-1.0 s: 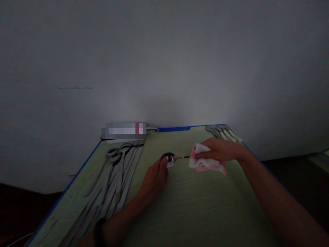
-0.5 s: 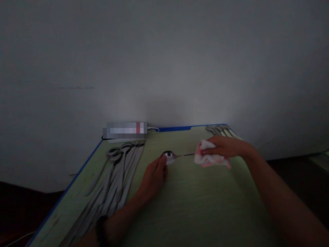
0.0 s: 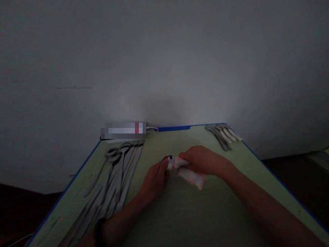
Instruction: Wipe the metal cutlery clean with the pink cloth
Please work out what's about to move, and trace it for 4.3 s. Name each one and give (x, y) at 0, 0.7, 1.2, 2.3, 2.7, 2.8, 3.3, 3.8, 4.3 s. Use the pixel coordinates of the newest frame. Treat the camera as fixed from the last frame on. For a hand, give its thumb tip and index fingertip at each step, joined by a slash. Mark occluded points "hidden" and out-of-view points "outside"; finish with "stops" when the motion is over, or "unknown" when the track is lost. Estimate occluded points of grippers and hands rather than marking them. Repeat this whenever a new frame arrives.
pink and white cloth: (189, 174) (204, 149) (183, 146) (187, 146) (198, 138) (198, 138) (179, 154) (190, 143) (175, 152)
round metal soup spoon: (174, 161) (173, 140) (162, 137) (165, 136) (155, 132) (155, 131) (156, 132) (157, 133) (146, 125)
left hand: (169, 161)/(169, 174) (155, 141)/(160, 145) (147, 136)/(151, 143) (160, 132)/(154, 140) (139, 127)/(133, 139) (139, 127)/(134, 139) (166, 136)/(156, 145) (143, 128)/(137, 144) (165, 132)/(155, 148)
right hand: (187, 165)/(188, 164) (197, 145)/(193, 146) (173, 141)/(173, 142) (178, 143)/(178, 146) (192, 133)/(186, 136) (191, 132)/(186, 136) (171, 144)/(169, 146) (186, 138)/(179, 140) (171, 143)/(172, 145)

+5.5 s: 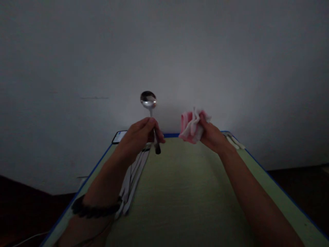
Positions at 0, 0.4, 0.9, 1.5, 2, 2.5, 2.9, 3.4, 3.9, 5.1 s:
pink and white cloth: (191, 133) (191, 129) (193, 125) (183, 130) (199, 120) (199, 121) (199, 122) (193, 123) (186, 129) (190, 126)
round metal soup spoon: (153, 120) (173, 129) (179, 133) (188, 130) (191, 138) (188, 139) (190, 139) (179, 136) (187, 131) (177, 140)
left hand: (155, 120)/(157, 128) (174, 132)/(174, 140) (179, 137)/(180, 146) (182, 149)/(181, 154) (187, 147)/(183, 160) (187, 144)/(183, 157) (187, 147)/(181, 159) (173, 141)/(165, 153) (180, 145)/(174, 156) (174, 147)/(167, 161)

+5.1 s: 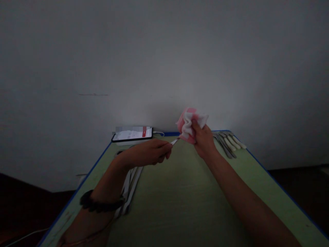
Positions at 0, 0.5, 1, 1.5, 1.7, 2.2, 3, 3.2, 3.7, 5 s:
pink and white cloth: (191, 125) (185, 127) (185, 129) (175, 142) (171, 152) (188, 164) (203, 160) (203, 160) (209, 161) (198, 179)
round metal soup spoon: (178, 139) (176, 139) (180, 138) (179, 141) (176, 149) (166, 139) (198, 122) (202, 118) (227, 137) (224, 142)
left hand: (174, 146)/(167, 161) (171, 150)/(170, 160) (168, 153)/(169, 159) (159, 132)/(157, 137) (162, 132)/(164, 131) (153, 126)/(155, 125) (177, 136)/(174, 132) (184, 151)/(183, 148) (203, 168)/(203, 158) (189, 168)/(189, 167)
right hand: (193, 120)/(190, 120) (189, 122)/(186, 122) (190, 123)/(185, 126) (175, 135)/(174, 142) (169, 146)/(171, 153) (184, 162)/(188, 164) (197, 121)/(192, 124) (203, 117)/(197, 120) (228, 135)/(227, 137) (222, 139)/(224, 141)

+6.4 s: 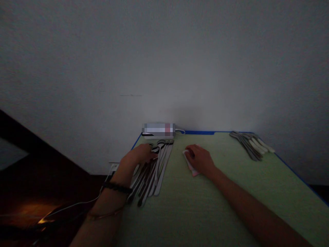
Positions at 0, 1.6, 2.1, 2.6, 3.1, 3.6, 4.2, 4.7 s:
pink and white cloth: (190, 163) (197, 149) (206, 140) (206, 138) (199, 139) (199, 140) (199, 140) (206, 136)
long metal spoon: (158, 161) (178, 161) (189, 154) (195, 152) (194, 155) (193, 155) (194, 159) (200, 155)
left hand: (157, 156)/(150, 160) (187, 152)/(184, 159) (194, 155)/(194, 152) (196, 156)/(200, 161) (197, 157)/(199, 161) (196, 157)/(199, 160) (198, 159)/(200, 164) (202, 161)/(204, 163)
right hand: (187, 152)/(186, 150) (208, 137)/(202, 137) (215, 135)/(210, 133) (210, 136)/(208, 134) (206, 135)/(201, 134) unknown

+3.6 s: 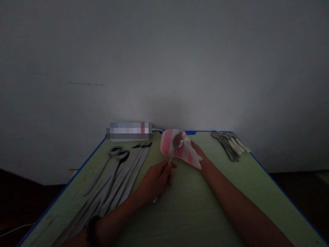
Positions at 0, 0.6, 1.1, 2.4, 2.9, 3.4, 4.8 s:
pink and white cloth: (174, 147) (174, 148) (184, 141) (183, 142) (181, 144) (180, 144) (178, 145)
long metal spoon: (170, 162) (170, 167) (177, 162) (177, 163) (176, 164) (176, 164) (178, 166)
left hand: (172, 165)/(176, 168) (174, 168)/(177, 173) (178, 171)/(181, 171) (176, 174)/(180, 171) (176, 174)/(179, 172) (176, 174)/(179, 172) (181, 178)/(181, 179)

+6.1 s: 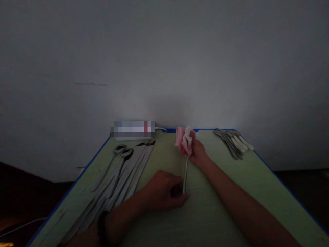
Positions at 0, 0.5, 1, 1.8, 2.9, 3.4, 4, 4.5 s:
pink and white cloth: (185, 141) (182, 142) (182, 143) (180, 146) (179, 146) (179, 146) (188, 140) (193, 131)
long metal spoon: (187, 161) (184, 159) (187, 163) (184, 167) (184, 167) (184, 167) (186, 161) (179, 148)
left hand: (186, 196)/(177, 196) (184, 182)/(181, 182) (187, 199)/(182, 195) (187, 202)/(180, 198) (187, 201)/(180, 198) (187, 200)/(180, 197) (185, 178)/(185, 182) (168, 159)/(167, 171)

